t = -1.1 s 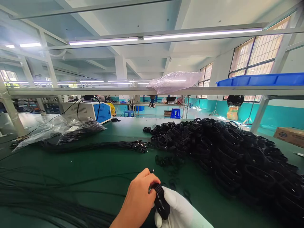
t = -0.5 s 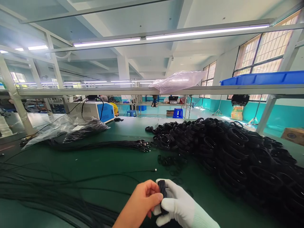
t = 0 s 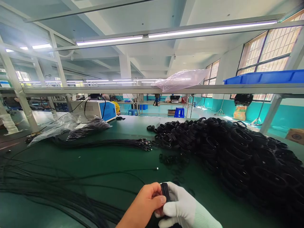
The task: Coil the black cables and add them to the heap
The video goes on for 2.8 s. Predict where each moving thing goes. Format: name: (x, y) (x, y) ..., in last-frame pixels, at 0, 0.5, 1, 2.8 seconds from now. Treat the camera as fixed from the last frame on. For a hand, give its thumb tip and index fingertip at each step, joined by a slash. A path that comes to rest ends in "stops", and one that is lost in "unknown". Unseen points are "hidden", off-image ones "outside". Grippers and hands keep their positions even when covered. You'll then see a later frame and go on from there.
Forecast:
black cable: (165, 195) (161, 202) (163, 201) hidden
left hand: (165, 199)/(163, 202) (151, 191)/(163, 190) (152, 188)/(162, 186) (98, 207)/(103, 207)
right hand: (164, 213)/(158, 195) (164, 217)/(152, 197) (167, 196)/(155, 196) unknown

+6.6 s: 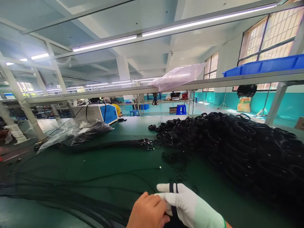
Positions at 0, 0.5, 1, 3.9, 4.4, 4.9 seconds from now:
black cable: (173, 200) (168, 205) (175, 191) hidden (164, 227) (168, 206)
left hand: (166, 214)/(161, 215) (158, 196)/(159, 206) (159, 206)/(163, 215) unknown
right hand: (165, 196)/(159, 190) (169, 205)/(158, 197) (171, 180)/(165, 173) unknown

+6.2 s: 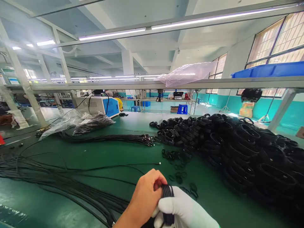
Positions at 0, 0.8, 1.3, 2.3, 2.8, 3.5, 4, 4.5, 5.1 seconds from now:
black cable: (168, 201) (165, 203) (190, 174) (181, 185) (184, 192) (173, 192) (168, 194) (179, 191) (171, 201)
left hand: (160, 191)/(163, 187) (154, 194)/(159, 194) (157, 183)/(159, 184) (167, 185)/(165, 189) (166, 198)/(162, 208) (155, 210)/(166, 187) (167, 220)/(168, 200) (163, 179)/(166, 179) (159, 188)/(171, 188)
right hand: (159, 204)/(153, 204) (159, 213)/(152, 213) (183, 171)/(178, 167) (169, 178)/(169, 178) unknown

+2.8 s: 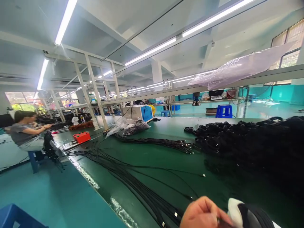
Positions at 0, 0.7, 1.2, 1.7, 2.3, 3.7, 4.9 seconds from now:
black cable: (254, 217) (235, 211) (226, 211) (247, 213) (232, 221) (215, 202) hidden
left hand: (226, 214)/(221, 225) (213, 223)/(224, 202) outside/(228, 219) (221, 191)/(224, 193) (212, 199)/(229, 205) (212, 194)/(215, 191) (187, 180)/(191, 181)

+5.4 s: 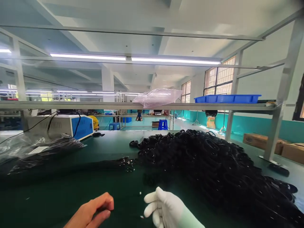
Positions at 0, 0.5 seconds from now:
black cable: (135, 223) (158, 226)
right hand: (157, 187)/(145, 205) outside

